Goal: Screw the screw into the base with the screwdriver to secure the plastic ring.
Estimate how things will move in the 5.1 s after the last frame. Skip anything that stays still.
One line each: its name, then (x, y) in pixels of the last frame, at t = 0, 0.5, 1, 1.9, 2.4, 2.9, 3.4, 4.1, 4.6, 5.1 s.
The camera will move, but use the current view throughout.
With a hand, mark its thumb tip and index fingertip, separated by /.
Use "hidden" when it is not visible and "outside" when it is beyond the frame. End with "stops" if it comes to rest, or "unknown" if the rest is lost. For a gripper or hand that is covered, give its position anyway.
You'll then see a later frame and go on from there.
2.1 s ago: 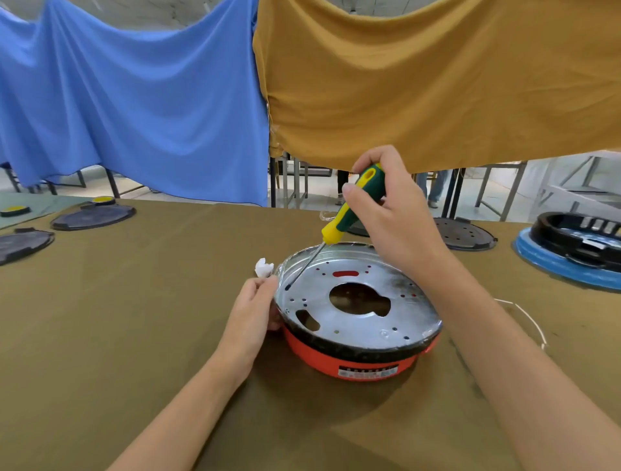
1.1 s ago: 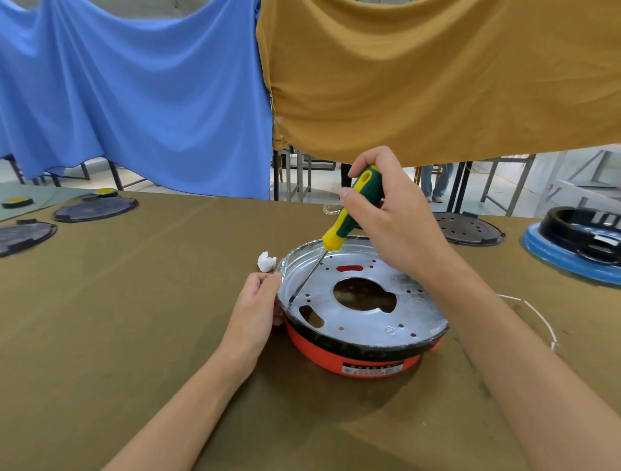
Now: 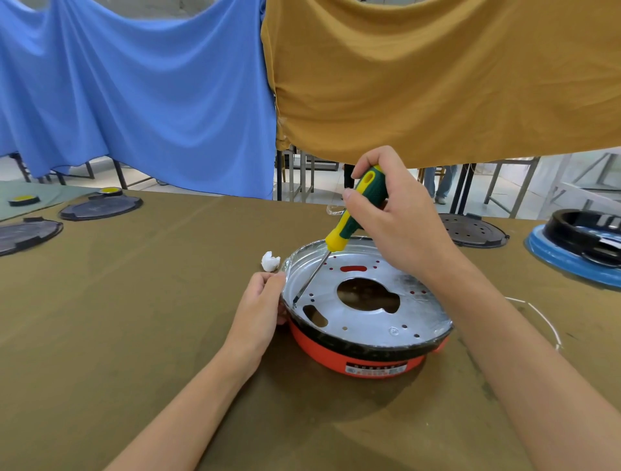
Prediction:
green and yellow screwdriver: (346, 226) (323, 221) (313, 219) (309, 218) (311, 220) (311, 220) (311, 220) (300, 221) (302, 221) (306, 222)
right hand: (344, 187)/(352, 177) (299, 193)/(318, 171) (286, 172)/(300, 165) (300, 153)/(297, 142) (314, 165)/(304, 141) (307, 161)/(307, 148) (292, 163)/(309, 155) (294, 154)/(286, 147) (288, 159)/(286, 149) (297, 162)/(297, 156)

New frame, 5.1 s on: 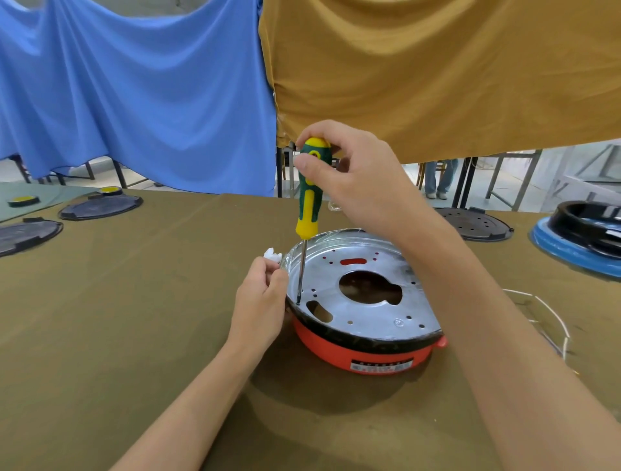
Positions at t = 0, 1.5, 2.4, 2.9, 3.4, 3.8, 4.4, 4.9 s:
right hand: (298, 154)/(298, 148) (297, 157)/(316, 156) (294, 163)/(277, 136) (289, 157)/(288, 137) (284, 156)/(299, 148) (287, 160)/(304, 152) (281, 161)/(312, 154) (288, 167)/(296, 157)

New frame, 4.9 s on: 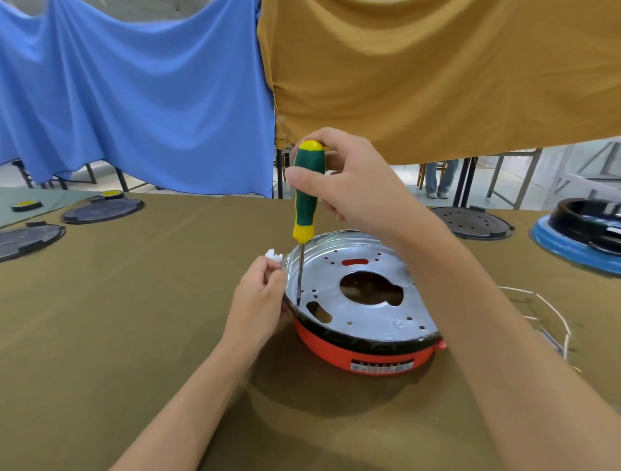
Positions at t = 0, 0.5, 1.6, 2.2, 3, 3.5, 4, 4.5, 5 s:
green and yellow screwdriver: (305, 218) (304, 217) (375, 211) outside hidden hidden hidden hidden hidden
round metal base with red plastic ring: (371, 296) (369, 296) (368, 296) (338, 270) (360, 236) (372, 222) (367, 222) stops
left hand: (279, 278)/(286, 281) (279, 278)/(284, 282) (293, 283)/(291, 281) (258, 288)/(259, 290) (283, 275)/(270, 254) (317, 299)/(305, 254) (310, 292)/(298, 244) (311, 300)/(304, 248) (347, 299)/(347, 270)
right hand: (286, 169)/(294, 158) (268, 167)/(306, 162) (381, 200)/(410, 195) (511, 346)/(545, 365) (415, 299)/(428, 258) (436, 293)/(432, 266) (442, 295)/(429, 275) (431, 293)/(432, 275) (420, 285)/(418, 274)

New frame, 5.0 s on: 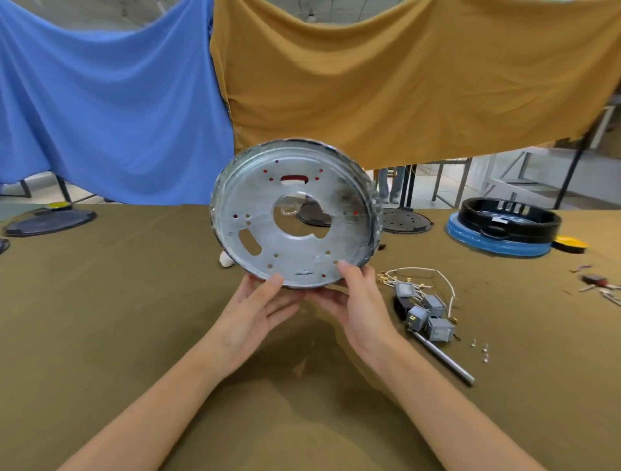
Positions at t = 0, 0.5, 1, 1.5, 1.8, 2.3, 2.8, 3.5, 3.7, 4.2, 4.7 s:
round metal base with red plastic ring: (297, 214) (309, 237) (325, 249) (318, 227) (317, 227) (322, 223) (328, 225) (330, 227) (329, 227) (318, 230) (312, 226)
small silver screw: (474, 344) (471, 344) (468, 345) (414, 324) (378, 310) (310, 283) (311, 292) (309, 294) (307, 294) (308, 298) (309, 292)
left hand: (281, 276)/(285, 257) (270, 266)/(286, 269) (275, 269)/(288, 271) (275, 271)/(278, 257) (274, 270)/(273, 251) (282, 272)/(268, 248) (286, 274)/(266, 244) (289, 275)/(269, 241) (291, 276)/(272, 245) (295, 285)/(285, 266) (283, 279)/(280, 265)
right hand: (338, 263)/(338, 256) (387, 250)/(382, 265) (462, 345)/(465, 335) (365, 276)/(361, 261) (317, 272)/(308, 252) (318, 281)/(308, 269) (318, 286)/(311, 289) (317, 289)/(311, 291) (315, 289)/(310, 292) (311, 294)/(313, 293) (312, 287)/(311, 288)

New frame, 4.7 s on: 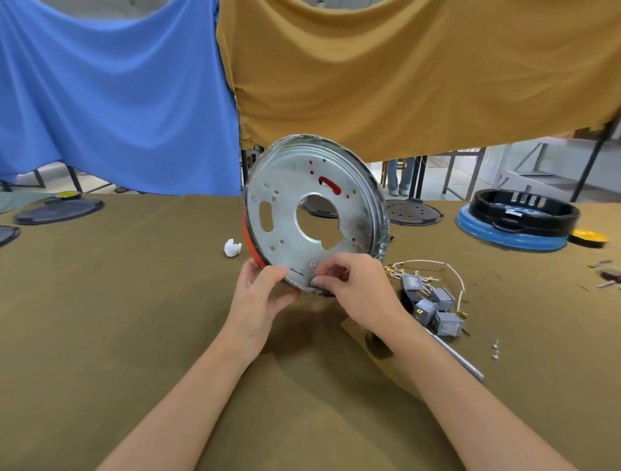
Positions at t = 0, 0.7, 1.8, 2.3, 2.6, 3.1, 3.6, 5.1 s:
round metal base with red plastic ring: (317, 216) (296, 215) (291, 239) (291, 245) (287, 250) (292, 245) (301, 244) (307, 240)
left hand: (286, 270)/(283, 256) (277, 263)/(279, 254) (264, 248)/(284, 233) (263, 245)/(282, 233) (266, 245)/(284, 233) (296, 265)/(299, 247) (291, 267)/(294, 247) (266, 285)/(270, 275)
right hand: (316, 278)/(315, 279) (316, 287)/(309, 275) (306, 280)/(306, 283) (304, 273)/(305, 279) (313, 253)/(314, 268) (322, 243)/(322, 260) (316, 257)/(323, 277) (281, 312)/(277, 290)

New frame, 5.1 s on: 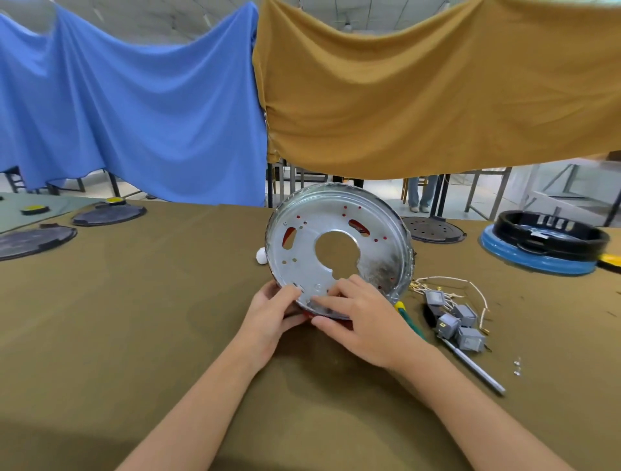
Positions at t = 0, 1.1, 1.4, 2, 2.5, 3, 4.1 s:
green and yellow screwdriver: (405, 314) (405, 314) (405, 314) (401, 321) (410, 281) (357, 261) (349, 285)
round metal base with red plastic ring: (339, 252) (344, 251) (344, 250) (317, 231) (293, 219) (301, 211) (307, 218)
small silver screw: hidden hidden hidden (295, 289) (283, 279) (282, 265) (286, 267)
left hand: (299, 291)/(302, 282) (304, 294)/(296, 279) (303, 295)/(295, 278) (287, 277)/(287, 271) (275, 262)/(254, 258) (274, 244)/(252, 234) (282, 249)/(262, 240)
right hand: (314, 316)/(310, 296) (316, 323)/(314, 306) (318, 330)/(309, 304) (388, 330)/(407, 316) (420, 288)/(415, 278) (372, 266)/(372, 263) (370, 281)/(365, 284)

